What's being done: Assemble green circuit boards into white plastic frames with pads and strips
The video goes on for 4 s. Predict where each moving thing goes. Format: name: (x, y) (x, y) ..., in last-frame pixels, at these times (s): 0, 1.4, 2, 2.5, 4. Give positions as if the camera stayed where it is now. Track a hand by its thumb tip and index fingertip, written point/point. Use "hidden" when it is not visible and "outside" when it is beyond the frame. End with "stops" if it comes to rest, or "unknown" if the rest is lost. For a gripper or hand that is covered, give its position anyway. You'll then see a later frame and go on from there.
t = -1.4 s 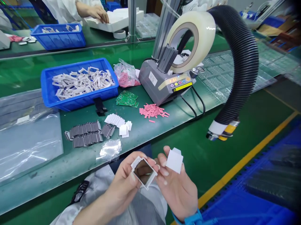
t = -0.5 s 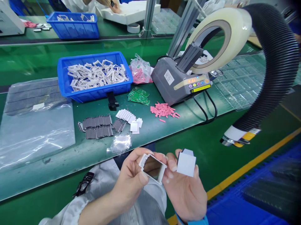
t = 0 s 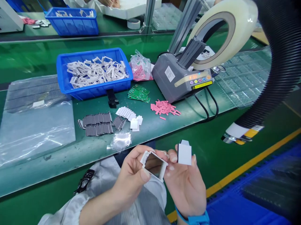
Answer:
white plastic frame with LCD glass: (154, 165) (146, 155) (141, 155) (142, 158) (157, 161)
white square backlight pad: (185, 154) (145, 155) (141, 155) (142, 158) (157, 160)
pink rubber connector strip: (163, 118) (162, 117) (147, 160) (146, 168) (167, 165)
left hand: (150, 170)/(155, 152) (141, 153)/(145, 146) (137, 150)/(144, 146) (139, 157)/(145, 149) (157, 183)/(167, 159)
right hand: (193, 154)/(179, 156) (162, 116)/(164, 116) (151, 158)/(152, 156) (149, 169)/(149, 165) (160, 166)/(165, 155)

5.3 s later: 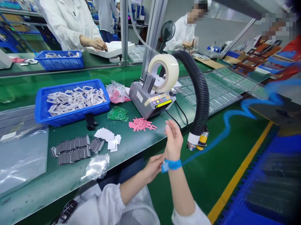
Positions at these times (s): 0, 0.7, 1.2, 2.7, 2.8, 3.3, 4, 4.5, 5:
white plastic frame with LCD glass: hidden (137, 156) (127, 156) (124, 157) (123, 158) (122, 165) (106, 161) (103, 169) (100, 162)
white square backlight pad: hidden hidden hidden hidden hidden hidden (106, 160) (103, 170) (100, 162)
pink rubber connector strip: hidden hidden hidden hidden hidden hidden hidden (103, 178) (101, 168)
piece of clear tape: hidden (154, 135) (135, 149) (133, 150) (132, 151) hidden hidden hidden hidden
right hand: (166, 126)/(168, 121) (155, 138)/(153, 136) (131, 163)/(128, 166) (128, 160)/(136, 146) (126, 162)/(138, 144) (123, 159)/(120, 155) (113, 172)/(106, 174) (121, 111)/(123, 109) (118, 126)/(122, 126)

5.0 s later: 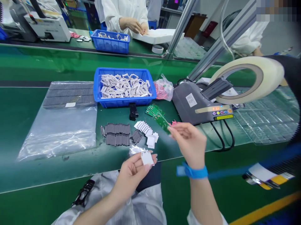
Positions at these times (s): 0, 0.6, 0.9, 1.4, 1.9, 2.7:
green circuit board: (163, 124) (155, 164) (158, 170) (162, 169) (164, 170) (164, 165)
left hand: (152, 163)/(152, 152) (159, 172)/(161, 159) (160, 176)/(162, 162) (160, 179)/(167, 163) (166, 173)/(170, 167) (165, 166)/(163, 153)
right hand: (169, 127)/(173, 129) (159, 168)/(170, 174) (161, 172)/(171, 179) (161, 172)/(171, 179) (163, 174)/(172, 182) (164, 171)/(163, 174)

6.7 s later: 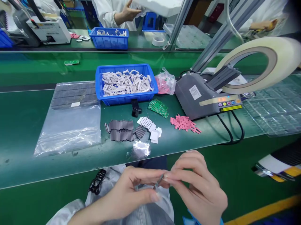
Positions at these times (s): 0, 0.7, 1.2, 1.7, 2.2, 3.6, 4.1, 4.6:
dark LCD glass panel: (159, 181) (156, 186) (154, 185) (141, 195) outside (207, 208) (175, 207) (120, 174)
left hand: (163, 198)/(169, 171) (163, 204)/(167, 172) (162, 199)/(164, 172) (145, 210)/(149, 180) outside/(168, 206) outside/(214, 191) outside/(188, 193) (123, 178)/(125, 162)
right hand: (169, 170)/(168, 177) (166, 174)/(165, 181) (167, 174)/(162, 181) (154, 184)/(154, 191) (166, 209)/(167, 221) (217, 199)/(215, 202) (187, 199)/(182, 203) (148, 151)/(149, 153)

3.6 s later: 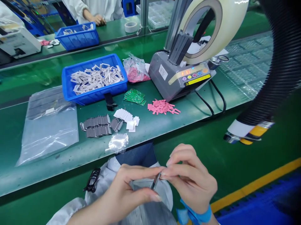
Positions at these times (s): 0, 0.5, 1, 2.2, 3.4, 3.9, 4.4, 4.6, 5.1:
dark LCD glass panel: (156, 181) (128, 185) (85, 165) (102, 192) (110, 192) (95, 160) (104, 152) (110, 144) (139, 116)
left hand: (164, 199)/(167, 164) (136, 200)/(142, 170) (86, 169)/(92, 154) (91, 204)/(119, 198) (115, 216)/(122, 180) (99, 165)/(100, 152) (106, 155)/(107, 134) (112, 151)/(114, 128) (91, 80)/(90, 78)
right hand: (165, 171)/(162, 174) (138, 176)/(135, 180) (123, 140)/(123, 142) (100, 207)/(107, 188) (120, 180)/(118, 186) (122, 141)/(121, 145) (106, 157)/(107, 139) (109, 148)/(109, 138) (138, 118)/(138, 115)

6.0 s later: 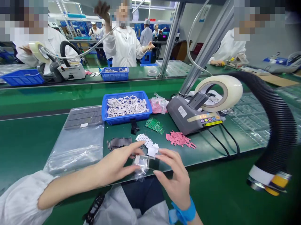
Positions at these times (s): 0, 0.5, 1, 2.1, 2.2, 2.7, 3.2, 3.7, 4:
dark LCD glass panel: (154, 164) (143, 177) (142, 181) (137, 174) (137, 175) (139, 177) (140, 184) (138, 187) (140, 194)
white plastic frame: (142, 161) (141, 176) (141, 181) (137, 174) (137, 175) (139, 177) (140, 184) (138, 187) (140, 194)
white square backlight pad: (152, 151) (152, 151) (152, 151) (152, 151) (152, 151) (152, 151) (151, 152) (149, 180) (147, 185)
left hand: (138, 165)/(145, 142) (138, 185)/(137, 147) (137, 189)/(133, 151) (136, 178)/(141, 165) (135, 177)/(140, 165) (136, 178)/(143, 167) (135, 185)/(144, 174) (133, 185)/(147, 180) (136, 193)/(146, 189)
right hand: (156, 167)/(156, 157) (148, 184)/(148, 168) (150, 186)/(149, 172) (154, 182)/(155, 169) (150, 184)/(150, 174) (150, 194)/(147, 187) (150, 154)/(152, 146) (147, 188)/(148, 170) (148, 187)/(142, 175)

